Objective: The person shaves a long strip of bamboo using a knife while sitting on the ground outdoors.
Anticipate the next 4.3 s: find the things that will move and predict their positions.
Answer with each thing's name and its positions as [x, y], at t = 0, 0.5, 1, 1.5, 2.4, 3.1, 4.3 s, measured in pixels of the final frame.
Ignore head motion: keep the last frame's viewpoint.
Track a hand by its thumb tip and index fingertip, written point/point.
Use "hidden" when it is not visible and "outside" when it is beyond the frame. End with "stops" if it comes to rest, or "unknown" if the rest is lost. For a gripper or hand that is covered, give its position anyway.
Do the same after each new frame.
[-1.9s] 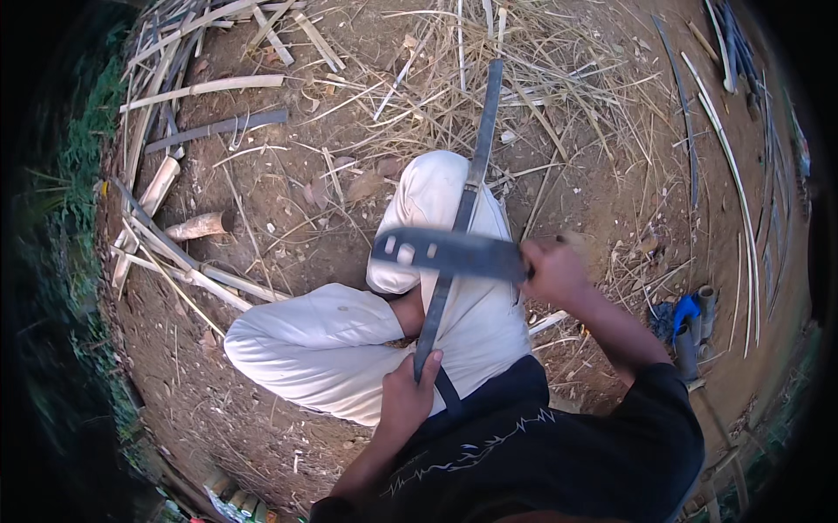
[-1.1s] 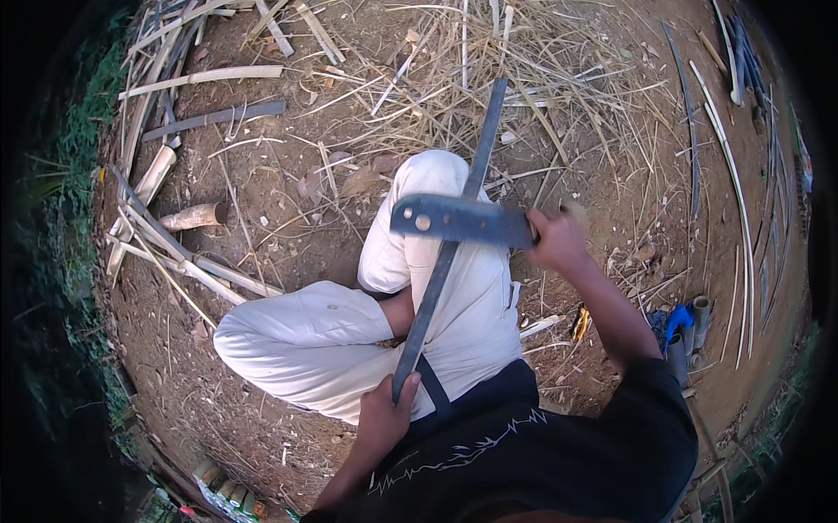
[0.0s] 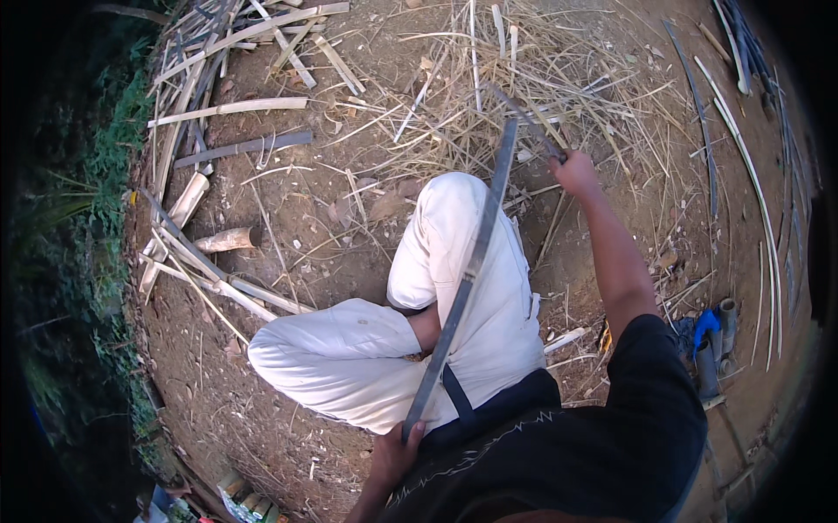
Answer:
broad knife with holes and wooden handle: [534, 131] [500, 253] [520, 212] [534, 156] [527, 194] [527, 194] [566, 178]
narrow dark-skinned bamboo strip: [467, 281] [484, 279] [491, 266] [478, 273] [210, 198] [369, 301] [452, 291]
left hand: [424, 421]/[413, 424] [438, 390]/[443, 394] [432, 408]/[427, 415] [412, 423]/[411, 432] [212, 226]/[249, 209] [266, 395]/[259, 384] [424, 336]/[439, 363]
right hand: [552, 160]/[563, 160] [546, 276]/[559, 262] [566, 228]/[577, 219] [562, 177]/[571, 171] [362, 303]/[361, 302] [499, 223]/[509, 199] [566, 209]/[589, 212]

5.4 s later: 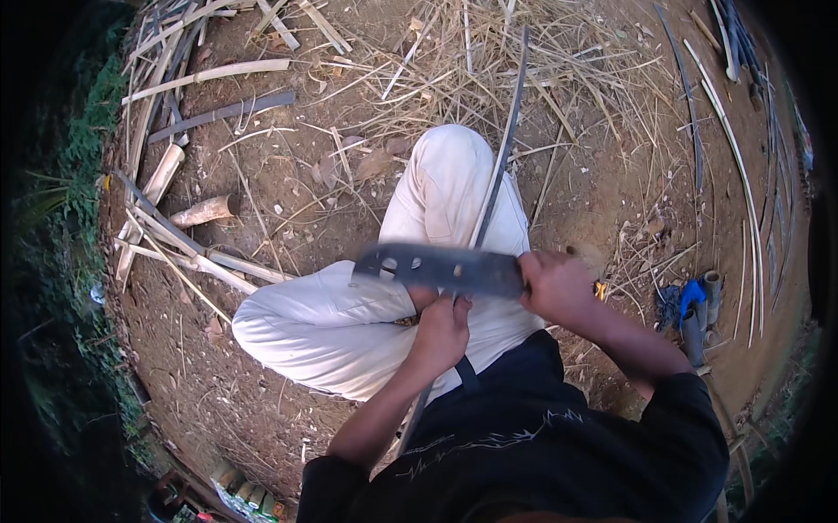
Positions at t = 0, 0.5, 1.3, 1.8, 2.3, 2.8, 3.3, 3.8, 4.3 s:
broad knife with holes and wooden handle: [465, 271] [485, 234] [517, 153] [514, 126] [504, 151] [525, 134] [537, 130] stops
narrow dark-skinned bamboo strip: [477, 242] [474, 270] [469, 275] [464, 271] [456, 281] [448, 275] [433, 280] stops
left hand: [468, 295]/[463, 296] [459, 328]/[452, 335] [418, 406]/[412, 408] [412, 413]/[408, 414] [392, 415]/[411, 423] [385, 401]/[400, 422] [365, 384]/[374, 400] stops
right hand: [526, 287]/[534, 267] [541, 253]/[547, 235] [551, 181]/[562, 171] [548, 159]/[561, 151] [541, 182]/[552, 171] [552, 167]/[566, 166] [553, 142]/[556, 165] [561, 141]/[562, 163] [550, 145]/[557, 165]

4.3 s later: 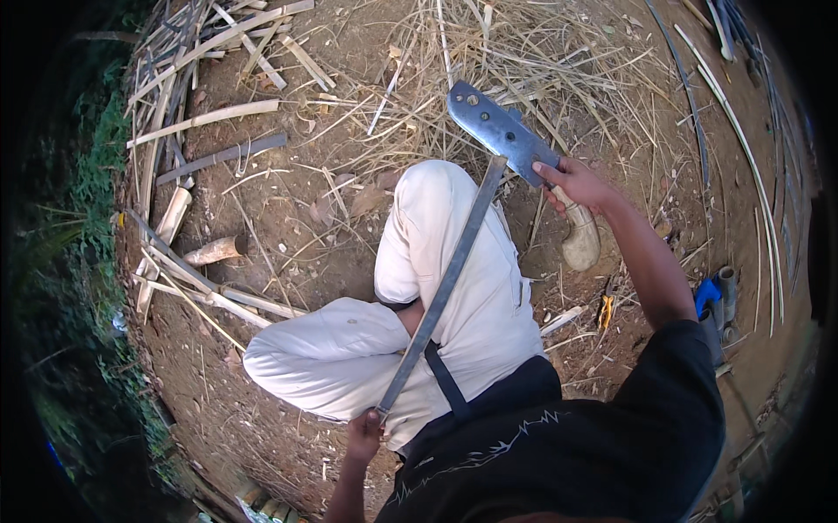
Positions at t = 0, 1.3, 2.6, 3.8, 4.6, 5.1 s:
broad knife with holes and wooden handle: [519, 153] [502, 202] [511, 193] [520, 127] [527, 160] [527, 160]
narrow dark-skinned bamboo strip: [437, 307] [445, 303] [458, 306] [455, 302] [344, 208] [305, 157]
left hand: [373, 409]/[383, 423] [383, 410]/[387, 422] [417, 397]/[426, 428] [406, 411]/[415, 439] [343, 315]/[376, 342] [350, 198]/[350, 198]
right hand: [535, 165]/[546, 184] [532, 209]/[543, 222] [550, 235]/[531, 201] [540, 161]/[533, 126] [483, 217]/[484, 198] [378, 265]/[384, 276]

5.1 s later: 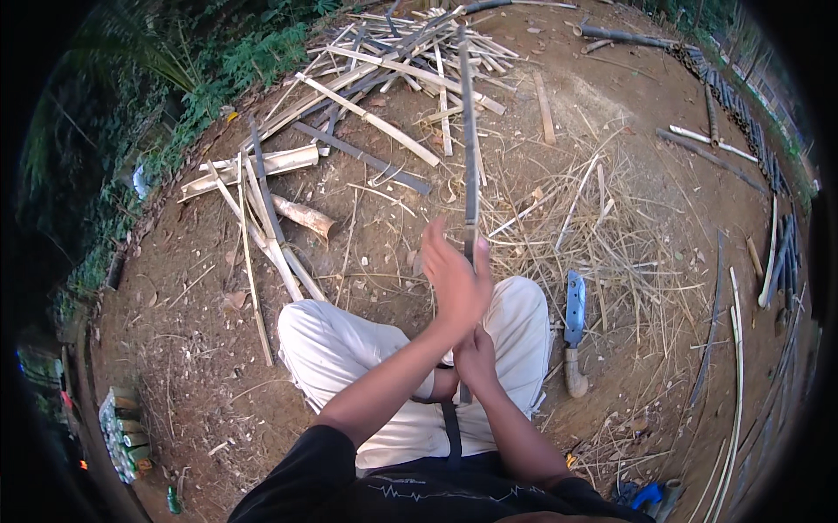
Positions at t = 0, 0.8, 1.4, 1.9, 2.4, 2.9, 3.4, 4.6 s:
narrow dark-skinned bamboo strip: [471, 216] [380, 262] [490, 244] [731, 281] hidden hidden hidden hidden
wide dark-skinned bamboo strip: [363, 156] [363, 156] [363, 156] [363, 156] [363, 156] [363, 156] [358, 150] [399, 250]
left hand: [500, 262]/[488, 263] [619, 488]/[592, 506] [584, 497]/[572, 480] [542, 433]/[540, 419] [432, 495]/[496, 468] [401, 239]/[403, 258] [401, 221]/[407, 240] [385, 220]/[419, 230]
right hand: [464, 318]/[454, 330] [415, 328]/[430, 329] [517, 322]/[526, 323] [715, 375]/[740, 381] [537, 345]/[560, 336] [495, 283]/[511, 262] [431, 194]/[434, 178] [511, 368]/[501, 376]

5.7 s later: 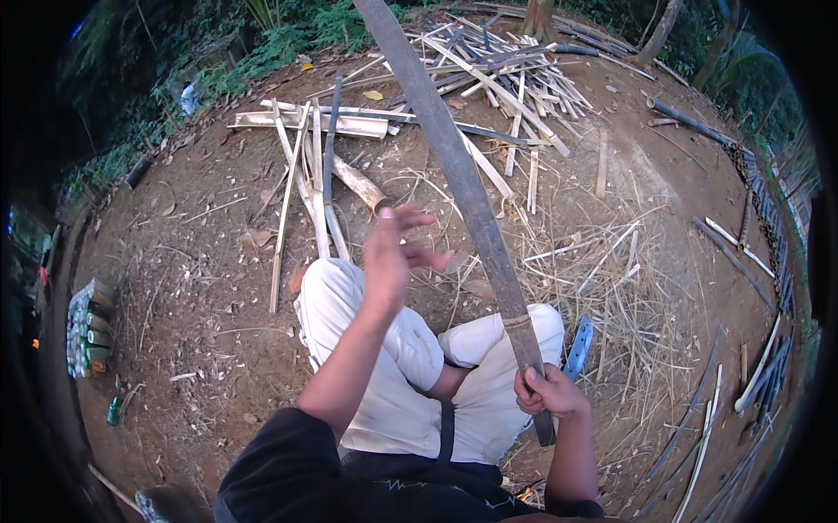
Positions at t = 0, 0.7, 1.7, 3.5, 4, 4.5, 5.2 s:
broad knife with holes and wooden handle: [576, 360] [576, 360] [571, 365] [401, 404] [526, 333] [519, 318] [543, 306]
wide dark-skinned bamboo strip: [461, 177] [415, 183] [404, 255] [467, 336] [459, 341] [446, 327] [455, 335]
left hand: [394, 213]/[410, 204] [200, 91]/[268, 76] [161, 224]/[194, 230] [266, 483]/[303, 471] [265, 477]/[297, 463] [207, 443]/[275, 447] [246, 443]/[286, 447]
right hand: [528, 368]/[528, 396] [566, 353]/[579, 350] [547, 405]/[566, 406] [467, 441]/[491, 429] [518, 381]/[534, 379] [518, 373]/[531, 370] [538, 358]/[550, 356]

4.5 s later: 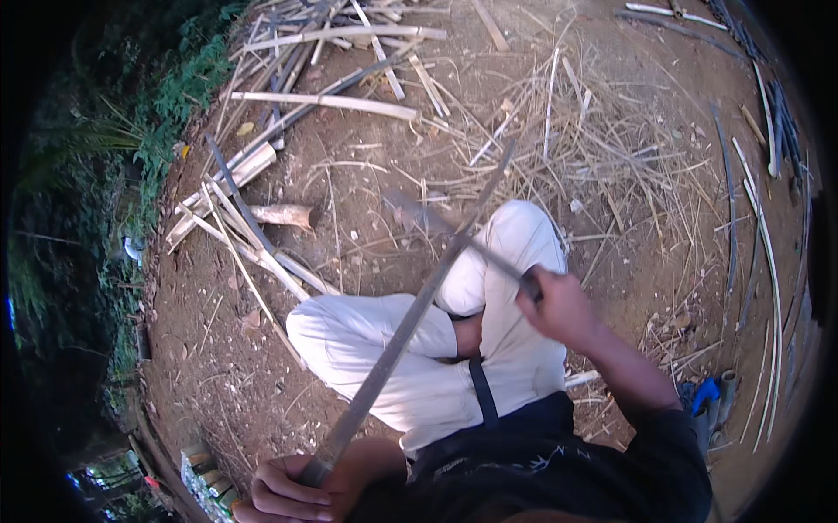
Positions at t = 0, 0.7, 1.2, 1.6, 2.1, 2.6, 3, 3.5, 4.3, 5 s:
broad knife with holes and wooden handle: [482, 251] [504, 216] [486, 224] [476, 236] [533, 175] [544, 171] [524, 190] [493, 217] [506, 215] [481, 228]
wide dark-skinned bamboo strip: [419, 307] [428, 309] [419, 294] [419, 284] [424, 257] [427, 252] [436, 258] [423, 277] [426, 276] [403, 260]
left hand: outside outside outside outside outside/[224, 522] outside/[212, 505] outside/[243, 508] outside/[257, 501] outside/[257, 508] [179, 506]/[204, 489]
right hand: [519, 303]/[531, 291] [536, 268]/[549, 256] [533, 240]/[541, 226] [531, 250]/[538, 234] [546, 197]/[556, 197] [553, 190]/[563, 193] [550, 222]/[558, 216] [542, 223]/[551, 216] [549, 224]/[557, 218] [528, 251]/[539, 238]

